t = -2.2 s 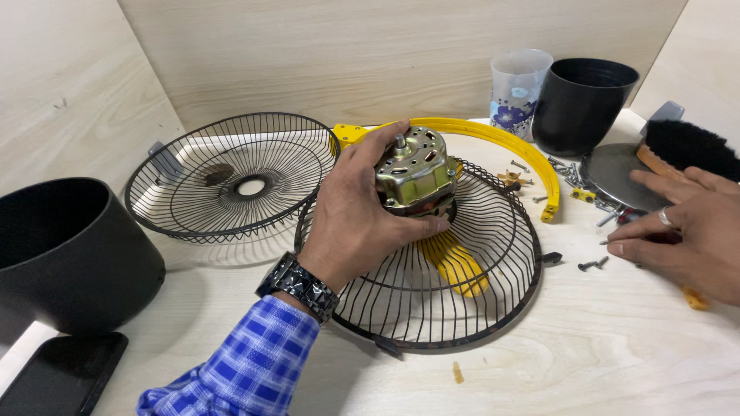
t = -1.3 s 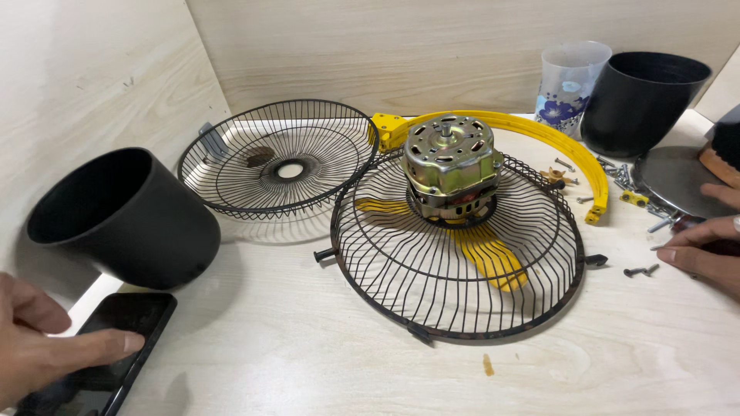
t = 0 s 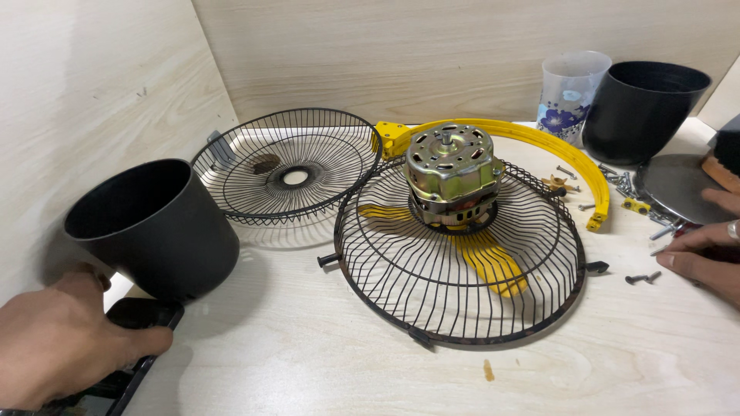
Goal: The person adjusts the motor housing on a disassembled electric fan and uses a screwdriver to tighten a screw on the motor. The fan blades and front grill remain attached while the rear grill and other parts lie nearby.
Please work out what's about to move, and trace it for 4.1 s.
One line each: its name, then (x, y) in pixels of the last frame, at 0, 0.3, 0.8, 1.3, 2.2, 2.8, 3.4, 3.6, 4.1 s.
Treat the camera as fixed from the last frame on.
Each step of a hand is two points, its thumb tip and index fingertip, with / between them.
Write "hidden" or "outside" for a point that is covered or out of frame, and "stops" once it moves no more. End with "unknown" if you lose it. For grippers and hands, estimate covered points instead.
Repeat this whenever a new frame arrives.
small silver screw: (658, 252) (658, 252) (657, 229) (651, 237) hidden hidden hidden hidden hidden
left hand: (163, 346)/(81, 325) (162, 342)/(80, 313) (164, 339)/(74, 321) (171, 351)/(77, 338) (495, 161)/(460, 108) (495, 177)/(504, 159) stops
right hand: (660, 262)/(665, 266) (649, 255)/(658, 246) (665, 216)/(669, 209) (659, 205)/(657, 207) (515, 199)/(525, 189) (516, 186)/(506, 190) (511, 186)/(504, 175) (511, 190)/(502, 180) (514, 182)/(497, 190)

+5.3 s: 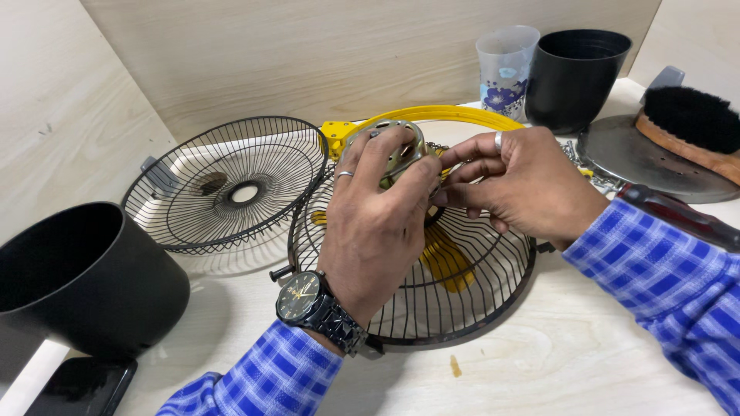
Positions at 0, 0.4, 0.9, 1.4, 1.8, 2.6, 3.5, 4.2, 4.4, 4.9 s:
right hand: (442, 196)/(444, 169) (446, 184)/(442, 167) (448, 199)/(439, 169) (452, 189)/(444, 166) (451, 206)/(426, 150) (445, 195)/(428, 167) (439, 198)/(425, 167) (447, 194)/(436, 172) (444, 207)/(425, 172) (439, 201)/(426, 181)

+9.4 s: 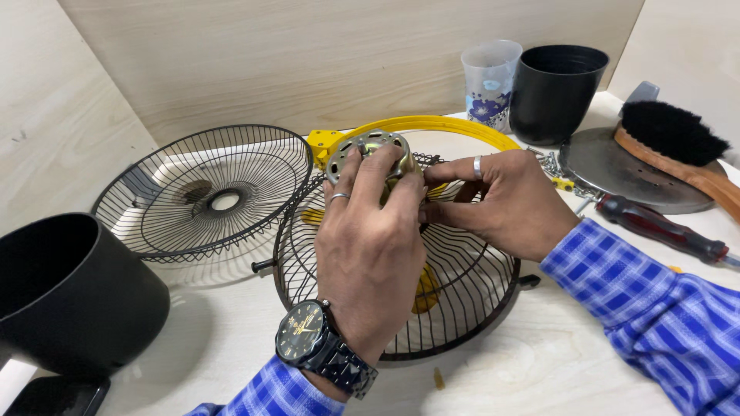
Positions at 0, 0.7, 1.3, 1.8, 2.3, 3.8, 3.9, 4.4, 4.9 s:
red and black screwdriver: (688, 240) (688, 240) (688, 240) (688, 240) (688, 240) (660, 181) (648, 175) (503, 30) (403, 51)
left hand: (402, 209)/(411, 172) (408, 212)/(416, 181) (409, 207)/(417, 178) (407, 206)/(418, 176) (411, 206)/(419, 179) (419, 214)/(353, 136) (418, 213)/(352, 135) (415, 212)/(348, 135) (413, 210)/(349, 133)
right hand: (431, 214)/(424, 181) (434, 228)/(423, 188) (430, 221)/(421, 186) (430, 221)/(428, 180) (430, 224)/(432, 206) (604, 149)/(615, 116) (596, 121)/(602, 89) outside outside

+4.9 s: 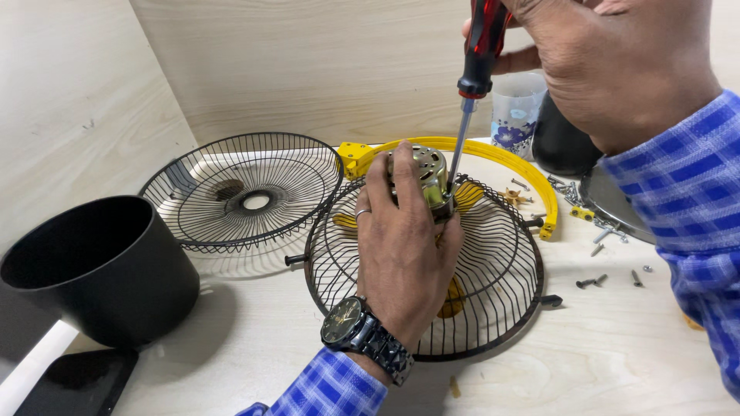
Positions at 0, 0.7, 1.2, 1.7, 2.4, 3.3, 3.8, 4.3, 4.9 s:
red and black screwdriver: (476, 75) (443, 81) (451, 82) (455, 82) (452, 86) stops
left hand: (450, 220)/(400, 144) (454, 225)/(404, 148) (453, 225)/(403, 150) (453, 226)/(402, 152) (455, 226)/(401, 151) (463, 230)/(405, 149) stops
right hand: outside (444, 3)/(446, 21) (443, 15)/(455, 36) (448, 20)/(467, 31) (452, 41)/(464, 44) (443, 33)/(469, 42) unknown

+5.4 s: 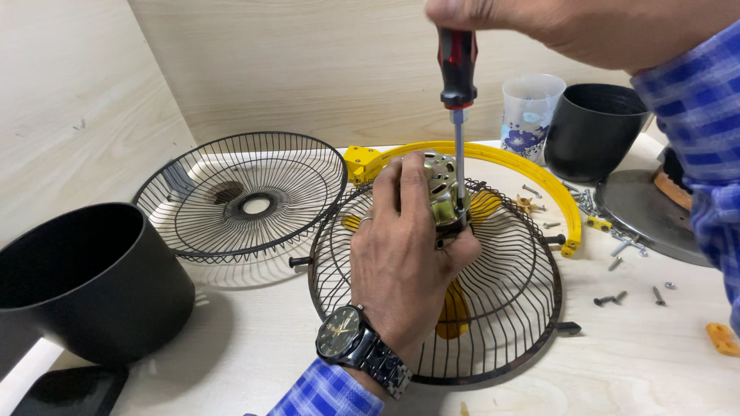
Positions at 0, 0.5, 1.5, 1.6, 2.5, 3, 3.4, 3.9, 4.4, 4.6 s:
red and black screwdriver: (458, 90) (452, 91) (449, 91) (456, 88) (456, 78) (447, 76) (447, 81) (448, 83) (459, 82) (456, 84)
small silver screw: (462, 211) (458, 214) (459, 213) (461, 212) (466, 224) stops
right hand: (444, 27)/(460, 38) (433, 13)/(435, 27) (432, 27)/(450, 33) (438, 25)/(462, 29) (425, 4)/outside outside (418, 2)/outside (421, 31)/outside (430, 29)/outside (426, 34)/outside

